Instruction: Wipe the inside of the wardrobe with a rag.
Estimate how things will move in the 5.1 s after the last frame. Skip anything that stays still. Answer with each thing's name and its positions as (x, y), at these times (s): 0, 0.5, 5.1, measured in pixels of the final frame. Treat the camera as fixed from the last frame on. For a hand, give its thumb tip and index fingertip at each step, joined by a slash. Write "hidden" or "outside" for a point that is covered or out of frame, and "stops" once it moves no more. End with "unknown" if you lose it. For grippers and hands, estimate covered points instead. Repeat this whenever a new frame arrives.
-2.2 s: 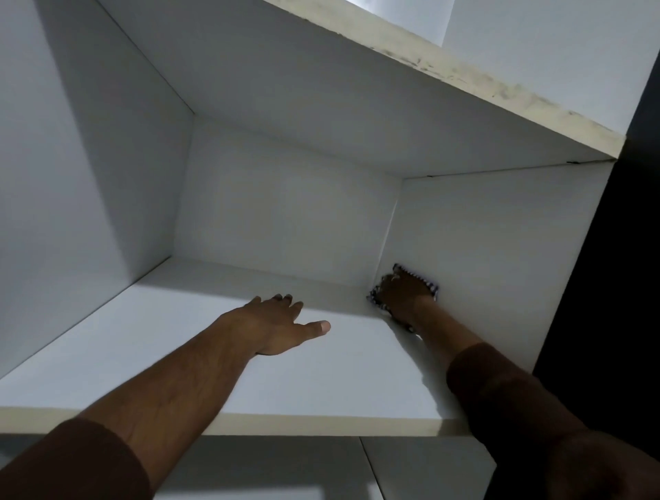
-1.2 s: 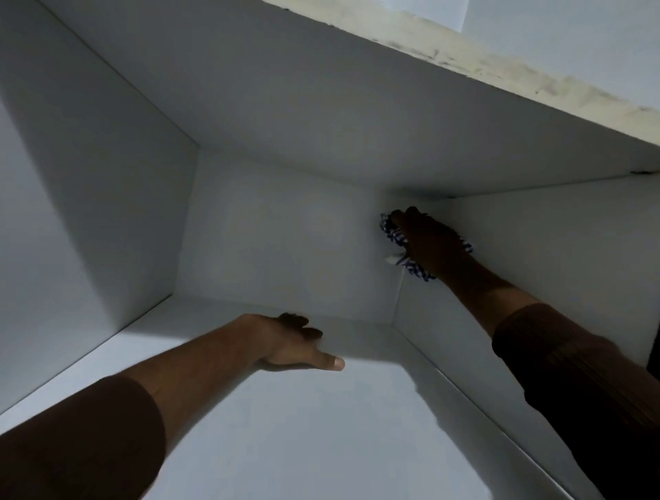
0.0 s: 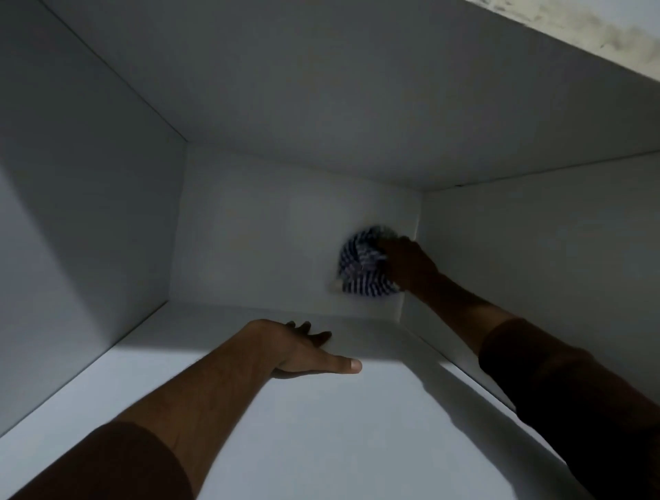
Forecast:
blue and white checkered rag: (368, 262) (336, 241) outside
right hand: (380, 253)/(373, 224) (347, 249)/(336, 219) outside

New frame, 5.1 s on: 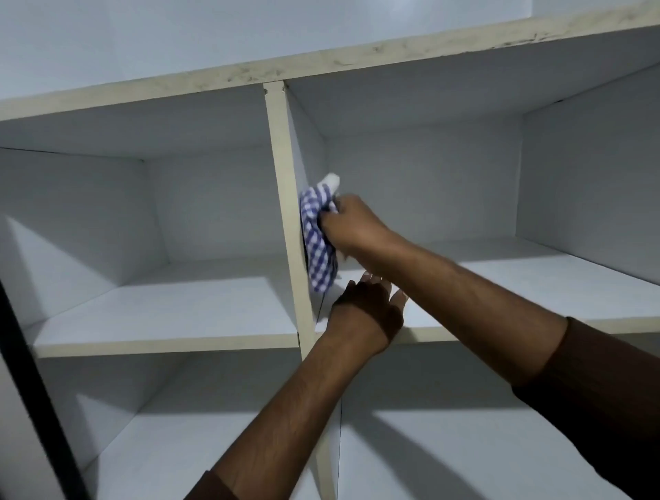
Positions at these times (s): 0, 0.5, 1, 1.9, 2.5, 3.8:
blue and white checkered rag: (320, 234) (538, 222) (501, 241) (485, 244) (538, 264) (445, 250)
right hand: (325, 211)/(316, 220) (551, 208)/(537, 196) (499, 236)/(503, 225) (485, 254)/(480, 244) (542, 265)/(528, 259) (453, 253)/(446, 258)

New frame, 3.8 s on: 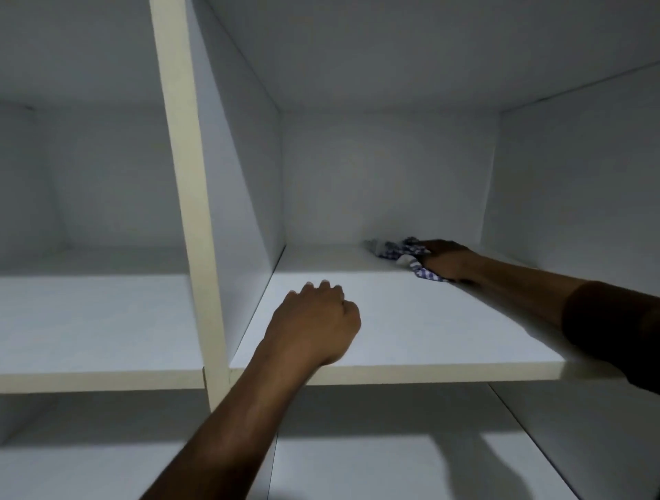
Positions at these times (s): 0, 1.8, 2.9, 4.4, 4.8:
blue and white checkered rag: (408, 256) (387, 299) (633, 383) (573, 390) (536, 419)
left hand: (336, 303)/(332, 314) (310, 283)/(300, 241) (473, 493)/(450, 445) (452, 443)/(433, 417) (435, 419)/(415, 393)
right hand: (417, 259)/(409, 264) (383, 294)/(360, 286) (621, 418)/(601, 384) (556, 411)/(551, 384) (513, 414)/(507, 387)

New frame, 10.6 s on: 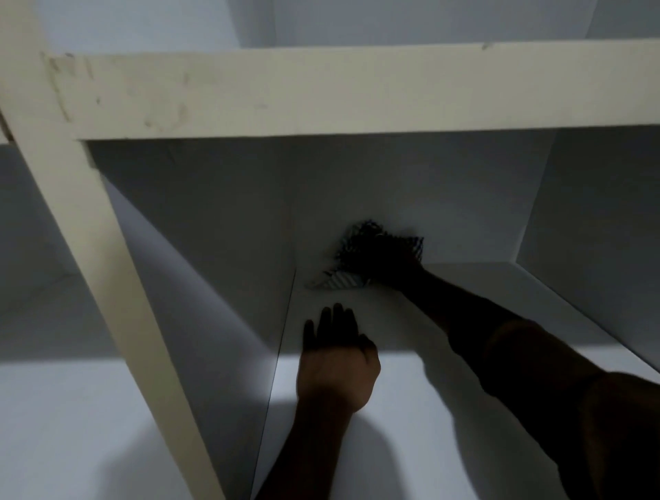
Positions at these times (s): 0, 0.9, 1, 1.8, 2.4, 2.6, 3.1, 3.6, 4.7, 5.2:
blue and white checkered rag: hidden (493, 187) (497, 248) (599, 362) (590, 396) (592, 392) (602, 351) (524, 325) hidden (339, 307)

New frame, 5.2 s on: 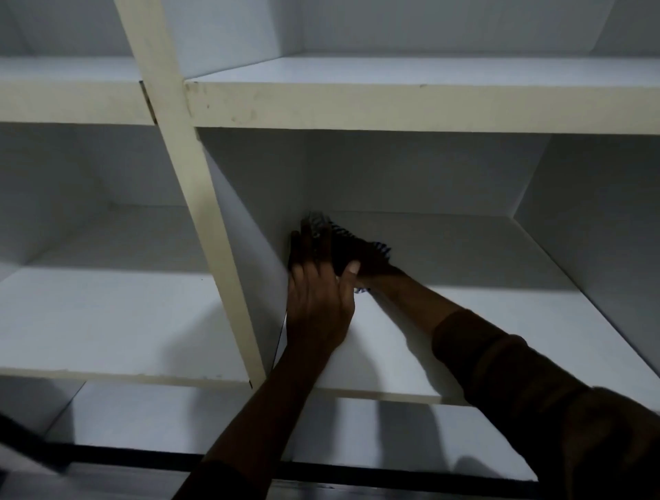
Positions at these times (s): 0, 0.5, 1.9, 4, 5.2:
blue and white checkered rag: (345, 245) (401, 306) (12, 200) (208, 319) (581, 465)
left hand: (352, 263)/(320, 235) (344, 308)/(327, 281) outside (236, 406)/(189, 360) (365, 449)/(359, 419)
right hand: (351, 270)/(349, 281) (405, 302)/(391, 281) outside (269, 349)/(254, 320) (561, 466)/(560, 443)

